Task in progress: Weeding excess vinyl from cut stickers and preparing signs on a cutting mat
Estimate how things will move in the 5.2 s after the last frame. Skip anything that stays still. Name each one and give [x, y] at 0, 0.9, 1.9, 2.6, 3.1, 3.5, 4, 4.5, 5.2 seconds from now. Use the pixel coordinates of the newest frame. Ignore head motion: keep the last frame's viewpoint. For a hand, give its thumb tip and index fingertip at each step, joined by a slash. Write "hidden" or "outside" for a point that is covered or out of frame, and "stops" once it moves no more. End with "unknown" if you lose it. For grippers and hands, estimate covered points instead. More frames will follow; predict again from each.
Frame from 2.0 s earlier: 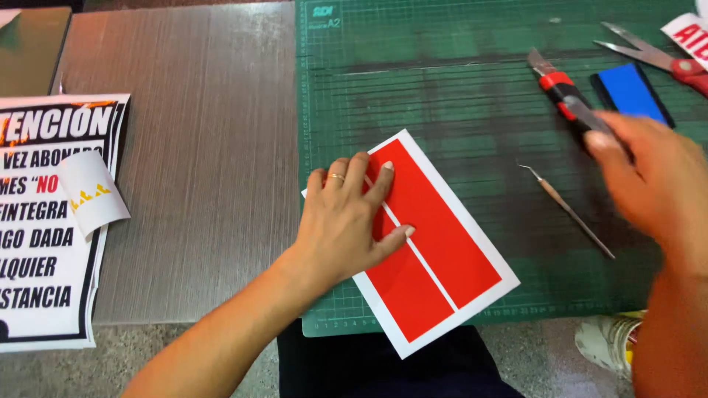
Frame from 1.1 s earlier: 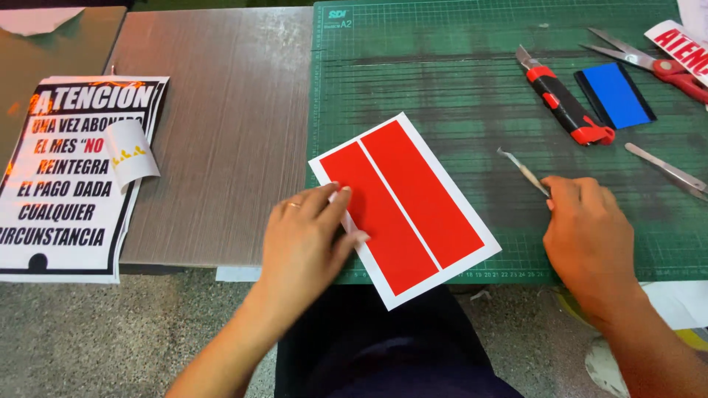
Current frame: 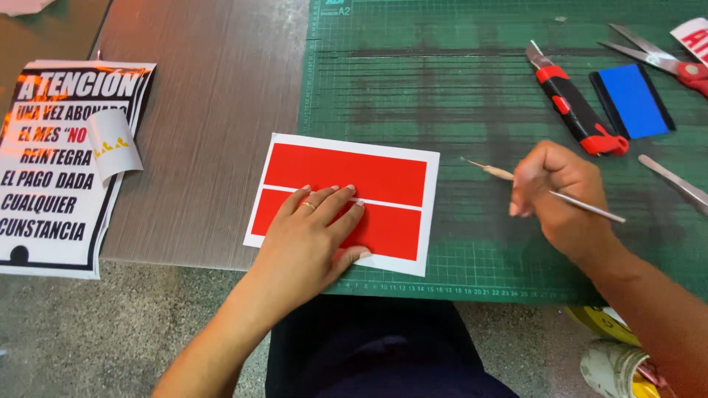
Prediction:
hooked metal weeding pick: [542, 189] [470, 222] [470, 216] [469, 218] [472, 218] [473, 215] [460, 219] [453, 235] [448, 232]
left hand: [371, 252]/[360, 205] [397, 223]/[389, 192] [395, 224]/[387, 193] [394, 222]/[389, 196] [393, 224]/[389, 198] [395, 224]/[389, 199] [391, 229]/[387, 200] stops
right hand: [522, 183]/[523, 190] [418, 210]/[441, 212] [415, 207]/[445, 208] [418, 210]/[438, 211] [421, 210]/[439, 212] [422, 208]/[440, 211] [417, 209]/[403, 188] [407, 222]/[398, 204] [404, 225]/[419, 214]

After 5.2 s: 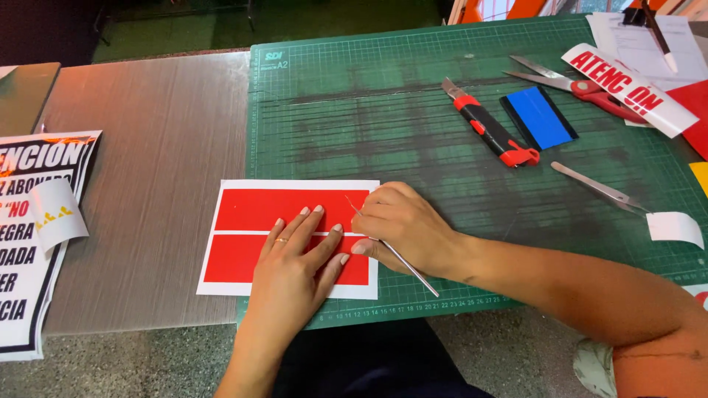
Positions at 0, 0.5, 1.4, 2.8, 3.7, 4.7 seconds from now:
hooked metal weeding pick: [393, 251] [392, 256] [439, 197] [433, 198] stops
left hand: [345, 256]/[339, 232] [346, 258]/[342, 231] [245, 274]/[199, 242] [122, 304]/[98, 283] [121, 298]/[102, 275] [122, 302]/[97, 275]
right hand: [350, 250]/[367, 237] [351, 256]/[360, 235] [413, 178]/[429, 161] [407, 181]/[418, 161] stops

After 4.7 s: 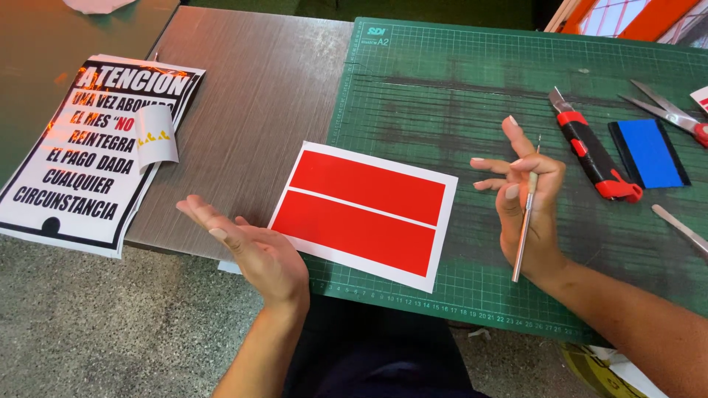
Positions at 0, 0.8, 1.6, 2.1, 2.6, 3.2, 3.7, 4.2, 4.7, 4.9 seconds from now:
white sheet with two red vinyl rectangles: [362, 208] [362, 208] [362, 208] [362, 208] [362, 208] [362, 208] [362, 209] [407, 232] stops
hooked metal weeding pick: [528, 211] [528, 212] [527, 213] [528, 212] [528, 212] [527, 214] [525, 214] [522, 216] [432, 203] [420, 202]
left hand: [210, 234]/[186, 204] [212, 235]/[186, 205] [214, 235]/[185, 204] [215, 234]/[187, 204] [217, 237]/[187, 201] [223, 239]/[190, 198] [342, 231]/[340, 188] [474, 329]/[459, 261] [347, 244]/[342, 193] [349, 242]/[338, 197]
right hand: [509, 188]/[517, 171] [510, 188]/[516, 171] [509, 187]/[516, 171] [509, 188]/[516, 172] [508, 189]/[515, 171] [509, 189]/[517, 172] [508, 192]/[518, 168] [476, 191]/[480, 177] [389, 203]/[391, 195] [380, 197]/[384, 189]

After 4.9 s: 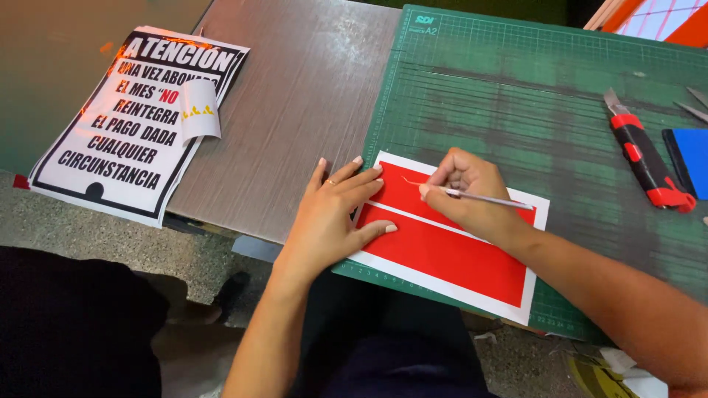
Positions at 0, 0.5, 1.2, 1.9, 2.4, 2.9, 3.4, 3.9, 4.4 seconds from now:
hooked metal weeding pick: [468, 196] [453, 226] [461, 193] [456, 193] [462, 180] stops
left hand: [391, 230]/[383, 185] [384, 223]/[380, 206] [384, 222]/[379, 205] [381, 198]/[381, 195] [379, 204]/[379, 203] [379, 203]/[379, 202] [374, 192]/[376, 192] stops
right hand: [426, 188]/[430, 180] [410, 217]/[425, 219] [417, 189]/[424, 189] [415, 189]/[417, 180] [426, 183]/[416, 177] [423, 186]/[412, 184] stops

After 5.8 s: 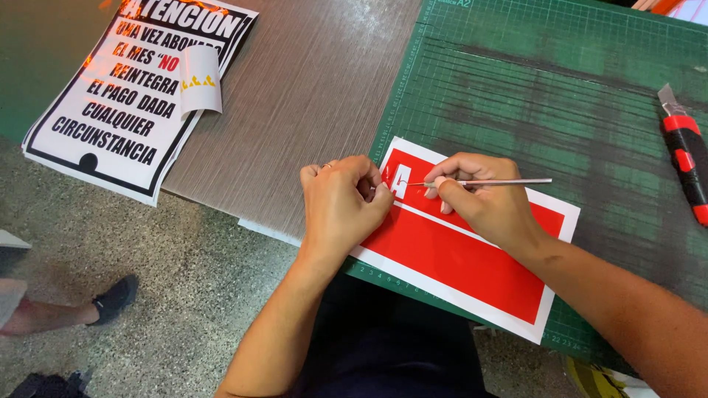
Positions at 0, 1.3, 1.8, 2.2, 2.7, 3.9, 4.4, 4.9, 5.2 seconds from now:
hooked metal weeding pick: [477, 182] [515, 153] [568, 145] [565, 155] [560, 158] [507, 192] [511, 181] [486, 224] [481, 244]
red vinyl letter A: [386, 177] [355, 151] [227, 283] [257, 213] [267, 215] [253, 229] stops
left hand: [383, 193]/[378, 190] [342, 162]/[343, 162] [215, 308]/[214, 292] [242, 254]/[256, 230] [248, 261]/[264, 231] [414, 235]/[383, 181] [375, 191]/[391, 158] [370, 200]/[407, 183] [365, 195]/[402, 165]
right hand: [441, 183]/[424, 177] [497, 135]/[486, 126] [548, 113]/[537, 109] [553, 128]/[540, 122] [547, 128]/[531, 125] [458, 192]/[467, 182] [463, 175]/[460, 168] [440, 209]/[450, 204] [433, 229]/[448, 229]

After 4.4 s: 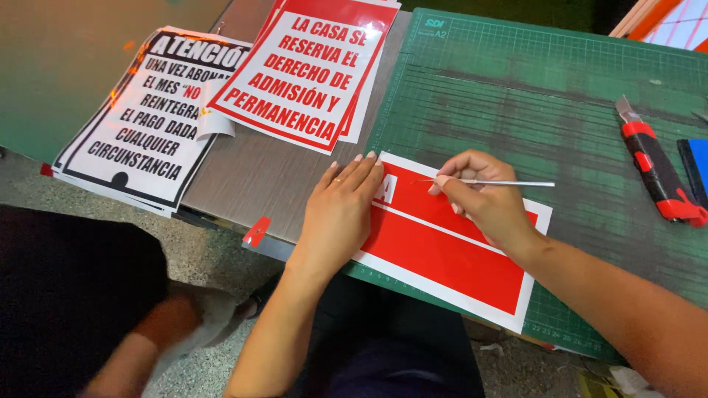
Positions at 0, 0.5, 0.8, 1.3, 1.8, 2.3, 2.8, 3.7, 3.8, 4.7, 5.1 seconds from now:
hooked metal weeding pick: [482, 182] [463, 221] [458, 238] [455, 239] [474, 213] [489, 183] [455, 250] [454, 283] [460, 277] [465, 231] [517, 190]
red vinyl letter T: hidden hidden hidden hidden [403, 197] [413, 170] [414, 171] [370, 173] [356, 195] [266, 224] [261, 232]
left hand: [365, 197]/[379, 167] [360, 203]/[393, 188] [356, 199]/[387, 172] [357, 196]/[382, 166] [364, 196]/[382, 167] [368, 196]/[384, 169] [387, 210]/[393, 201] [366, 191]/[372, 195] [355, 214]/[355, 215] [255, 224]/[249, 249] [264, 235]/[244, 257]
right hand: [441, 179]/[438, 173] [423, 210]/[432, 205] [416, 228]/[429, 226] [415, 227]/[429, 228] [425, 210]/[437, 203] [444, 168]/[458, 169] [420, 225]/[433, 239] [419, 260]/[431, 273] [424, 247]/[438, 256] [429, 204]/[450, 202] [457, 184]/[470, 176]

